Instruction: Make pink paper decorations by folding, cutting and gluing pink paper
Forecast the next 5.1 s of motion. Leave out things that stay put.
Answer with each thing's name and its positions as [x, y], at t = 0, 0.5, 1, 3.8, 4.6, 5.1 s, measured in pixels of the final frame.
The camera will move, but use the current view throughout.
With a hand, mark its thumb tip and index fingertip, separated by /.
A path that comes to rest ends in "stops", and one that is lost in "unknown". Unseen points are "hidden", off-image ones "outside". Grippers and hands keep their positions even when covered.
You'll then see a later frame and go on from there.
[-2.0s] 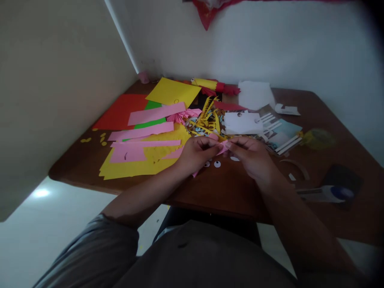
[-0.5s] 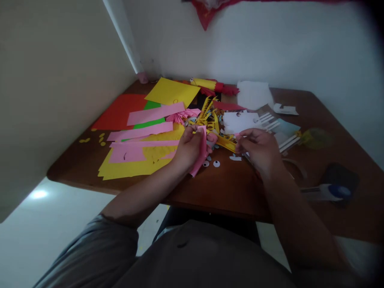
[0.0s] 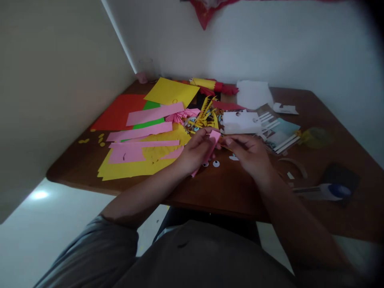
long pink paper strip: [213, 142] [223, 143] [229, 137] [221, 156] [222, 149] [220, 147]
left hand: [218, 139]/[217, 133] [226, 147]/[225, 155] [224, 139]/[219, 146] [201, 124]/[204, 113] [218, 151]/[213, 153] [215, 141]/[205, 149]
right hand: [226, 140]/[222, 140] [232, 136]/[234, 138] [235, 135]/[240, 136] [228, 142]/[232, 152] [222, 149]/[224, 153] [228, 143]/[227, 144]

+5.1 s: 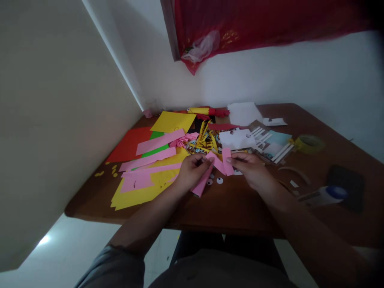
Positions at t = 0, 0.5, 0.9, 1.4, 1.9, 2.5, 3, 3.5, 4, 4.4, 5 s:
long pink paper strip: [220, 164] [217, 153] [221, 157] [219, 162] [215, 166] [213, 170] [214, 169] [219, 169] [219, 169] [225, 171] [233, 204]
left hand: [214, 159]/[208, 168] [202, 148]/[197, 159] [200, 147]/[198, 154] [213, 162]/[213, 146] [219, 166]/[217, 168] [219, 172]/[218, 173] [219, 170]/[218, 173] [220, 168]/[218, 172] [220, 167]/[219, 172] [219, 168]/[218, 170] [220, 203]/[215, 205]
right hand: [226, 160]/[226, 160] [232, 154]/[235, 155] [238, 147]/[235, 159] [222, 167]/[222, 165] [221, 168]/[222, 169] [220, 171]/[219, 170] [221, 169]/[219, 170] [223, 167]/[220, 168] [222, 167]/[221, 168] [223, 165]/[224, 167] [238, 195]/[246, 201]

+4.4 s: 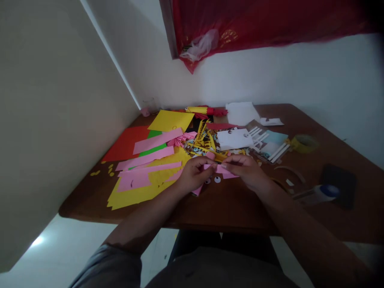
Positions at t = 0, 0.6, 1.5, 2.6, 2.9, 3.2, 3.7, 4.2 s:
long pink paper strip: [223, 171] [231, 203] [225, 203] stops
left hand: [217, 168]/[216, 170] [218, 203]/[213, 205] [226, 222]/[221, 200] [221, 216]/[222, 200] [222, 216]/[222, 201] [222, 217]/[222, 201] [223, 218]/[222, 201] [222, 218]/[220, 204]
right hand: [220, 166]/[221, 168] [236, 195]/[244, 201] [242, 201]/[248, 209] [250, 206]/[253, 212] stops

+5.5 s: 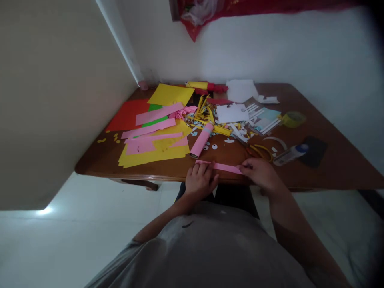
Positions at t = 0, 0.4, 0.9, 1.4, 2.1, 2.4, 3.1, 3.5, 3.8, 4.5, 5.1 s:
long pink paper strip: [220, 166] [220, 166] [220, 167] [220, 167] [233, 169] [238, 166] [237, 168] [229, 166] [218, 173] [218, 184] [217, 188]
left hand: [216, 175]/[213, 163] [215, 175]/[212, 168] [214, 175]/[217, 165] [214, 174]/[217, 163] [220, 170]/[219, 170] [223, 168]/[220, 173] [222, 169]/[220, 169] [223, 168]/[223, 163] [219, 165]/[222, 160] [224, 170]/[223, 168] [221, 173]/[221, 171]
right hand: [238, 167]/[242, 172] [239, 167]/[242, 172] [237, 165]/[244, 173] [239, 167]/[243, 174] [245, 163]/[247, 166] [254, 159]/[256, 163] [249, 175]/[248, 163] [229, 164]/[227, 166] [224, 172]/[217, 166] [228, 168]/[227, 172] [234, 173]/[235, 175]

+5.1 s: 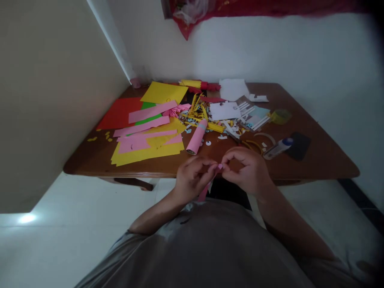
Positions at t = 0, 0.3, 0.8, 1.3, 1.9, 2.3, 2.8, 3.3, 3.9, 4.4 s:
long pink paper strip: [210, 180] [208, 179] [213, 173] [218, 173] [216, 167] [216, 159] [211, 161] [206, 161] stops
left hand: [214, 166]/[213, 164] [210, 166]/[210, 164] [213, 171]/[211, 170] [219, 171]/[213, 161] [219, 172]/[217, 157] [211, 165]/[214, 167] [198, 163]/[201, 158] [219, 175]/[214, 163] stops
right hand: [226, 166]/[226, 168] [222, 164]/[221, 162] [216, 170]/[215, 175] [225, 158]/[225, 162] [217, 164]/[217, 165] [224, 159]/[228, 163] [230, 162]/[231, 161] [233, 161]/[232, 160] [235, 163]/[233, 161] [236, 164]/[234, 163]

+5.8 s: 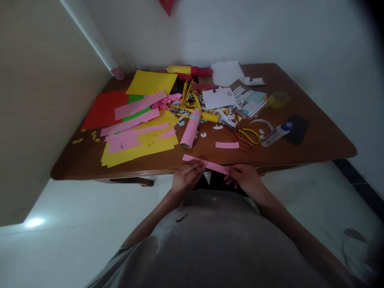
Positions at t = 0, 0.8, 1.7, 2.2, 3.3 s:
left hand: [203, 171]/[205, 166] [208, 162]/[206, 155] [206, 161]/[206, 163] [211, 165]/[208, 161] [211, 166]/[211, 166]
right hand: [224, 166]/[226, 176] [212, 158]/[207, 151] [216, 153]/[217, 155] [219, 149]/[220, 148] [213, 165]/[213, 167]

